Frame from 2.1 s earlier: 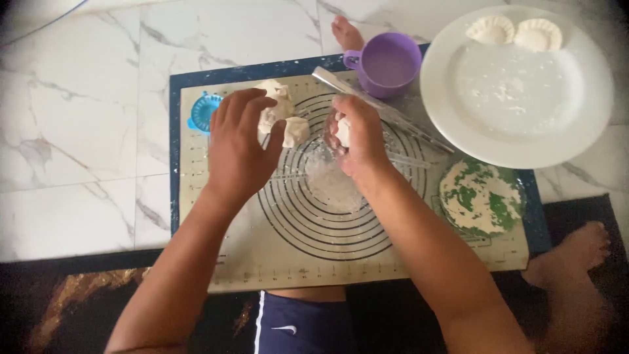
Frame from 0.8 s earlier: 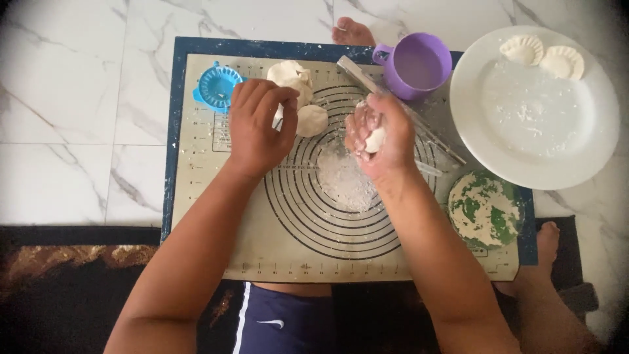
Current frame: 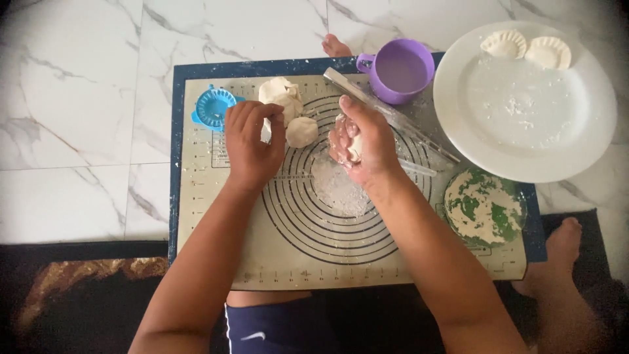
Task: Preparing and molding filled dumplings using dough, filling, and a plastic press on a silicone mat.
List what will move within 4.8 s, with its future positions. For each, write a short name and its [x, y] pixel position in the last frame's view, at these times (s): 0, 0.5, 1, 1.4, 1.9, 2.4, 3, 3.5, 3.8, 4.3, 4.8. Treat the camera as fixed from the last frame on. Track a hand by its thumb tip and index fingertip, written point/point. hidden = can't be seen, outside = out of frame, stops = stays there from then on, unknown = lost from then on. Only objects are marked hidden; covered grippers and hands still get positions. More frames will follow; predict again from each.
smooth white dough ball: [354, 145] [360, 124] [312, 151] [236, 117] [249, 127] [245, 112] [243, 105] [235, 121] [239, 101] [233, 120] [244, 98]
left hand: [272, 110]/[282, 108] [277, 111]/[288, 107] [346, 154]/[332, 117] [247, 108]/[242, 99] [217, 81]/[244, 114] [238, 91]/[242, 89] [229, 85]/[245, 76] [214, 80]/[231, 109] [220, 82]/[240, 78] [204, 78]/[230, 104] [225, 80]/[242, 66]
right hand: [349, 97]/[353, 133] [378, 83]/[355, 103] [369, 100]/[297, 100] [372, 87]/[341, 80] [358, 92]/[341, 97] [355, 91]/[339, 96] [356, 97]/[339, 100] [355, 97]/[338, 103] [358, 89]/[338, 102] [353, 93]/[336, 102] [352, 100]/[336, 106]

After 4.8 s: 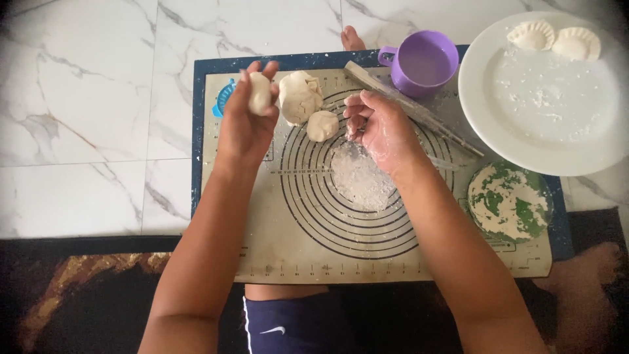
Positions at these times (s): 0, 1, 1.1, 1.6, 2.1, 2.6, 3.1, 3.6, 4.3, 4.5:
smooth white dough ball: [258, 93] [260, 92] [254, 98] [254, 120] [250, 101] [256, 122] [252, 92] [256, 125] [255, 104] [256, 116]
left hand: [241, 75]/[256, 62] [242, 75]/[258, 69] [240, 77]/[254, 68] [251, 80]/[249, 104] [241, 76]/[249, 68] [241, 73]/[255, 110] [240, 77]/[253, 69] [248, 79]/[251, 108] [246, 76]/[257, 70] [242, 74]/[251, 102]

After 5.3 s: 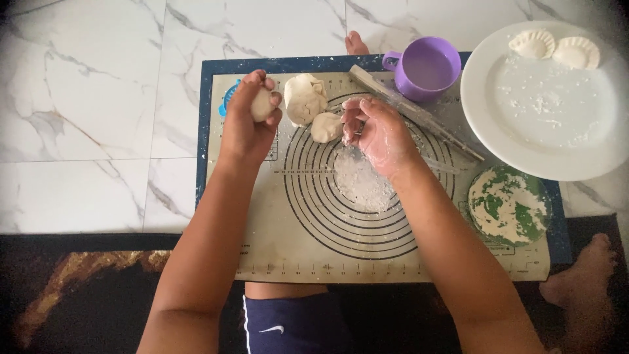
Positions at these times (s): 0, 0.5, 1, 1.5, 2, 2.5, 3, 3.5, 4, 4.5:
smooth white dough ball: [260, 103] [261, 103] [264, 109] [261, 110] [263, 108] [265, 112] [263, 109] [267, 110] stops
right hand: [365, 106]/[348, 106] [368, 104]/[349, 104] [369, 103]/[352, 103] [379, 97]/[360, 95] [380, 100]/[361, 98] [383, 102]/[365, 101] [387, 102]/[367, 99] [382, 108]/[364, 103] [389, 100]/[369, 96] [384, 101]/[366, 99]

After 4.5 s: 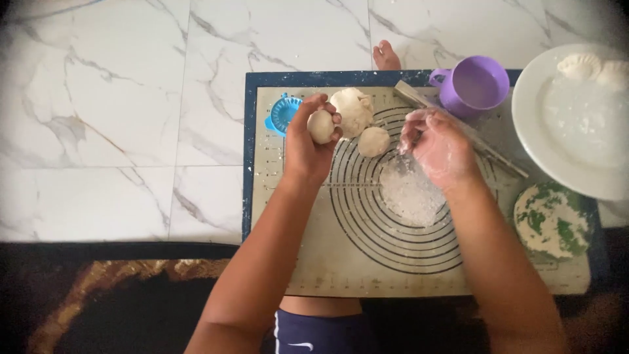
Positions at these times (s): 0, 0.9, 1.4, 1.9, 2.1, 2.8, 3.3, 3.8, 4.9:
smooth white dough ball: [320, 126] [309, 128] [311, 114] [327, 108] [318, 111] [326, 112] [310, 128] [323, 119] [362, 118]
left hand: [315, 98]/[321, 93] [291, 86]/[309, 119] [310, 97]/[310, 86] [319, 96]/[325, 82] [301, 86]/[326, 84] [304, 94]/[318, 82] [297, 91]/[308, 98] [295, 92]/[315, 93] [370, 122]/[354, 87]
right hand: [433, 118]/[413, 115] [416, 127]/[397, 127] [414, 127]/[394, 129] [414, 125]/[394, 129] [415, 126]/[396, 127] [413, 125]/[395, 125] [414, 124]/[395, 127] [412, 124]/[394, 125] [386, 139]/[394, 113]

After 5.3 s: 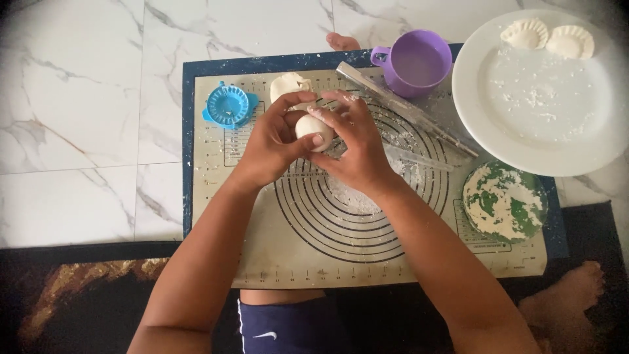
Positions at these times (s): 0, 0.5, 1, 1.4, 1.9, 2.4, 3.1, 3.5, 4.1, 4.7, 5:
smooth white dough ball: [313, 132] [315, 133] [327, 120] [323, 126] [324, 130] [324, 117] [324, 123] [325, 126] [329, 133] stops
left hand: [317, 139]/[311, 95] [321, 138]/[315, 95] [318, 125]/[316, 103] [326, 137]/[318, 108] [328, 139]/[313, 113] [325, 131]/[310, 98] [321, 135]/[311, 99] [325, 133]/[308, 97] [326, 139]/[311, 109] stops
right hand: [298, 149]/[310, 107] [300, 151]/[312, 110] [313, 141]/[331, 100] [328, 123]/[327, 113] [326, 126]/[329, 127] [329, 105]/[328, 95] [322, 116]/[326, 121] [326, 113]/[325, 117] [328, 123]/[330, 129] [331, 116]/[333, 123] [329, 118]/[333, 127]

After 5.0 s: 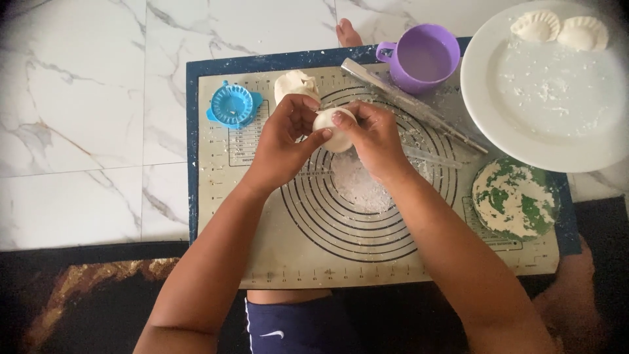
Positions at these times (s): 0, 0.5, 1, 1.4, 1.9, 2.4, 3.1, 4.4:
smooth white dough ball: [334, 129] [329, 123] [329, 116] [331, 127] [333, 119] [330, 128] [330, 128] [325, 118]
left hand: [329, 134]/[317, 105] [322, 125]/[310, 89] [324, 126]/[309, 87] [326, 132]/[315, 101] [322, 125]/[311, 93] [323, 127]/[313, 99] [324, 129]/[314, 100] [324, 121]/[305, 84]
right hand: [332, 114]/[336, 124] [327, 108]/[328, 121] [334, 99]/[333, 115] [332, 111]/[332, 121] [340, 95]/[336, 105] [329, 111]/[332, 122] [330, 110]/[333, 122] [331, 108]/[335, 101]

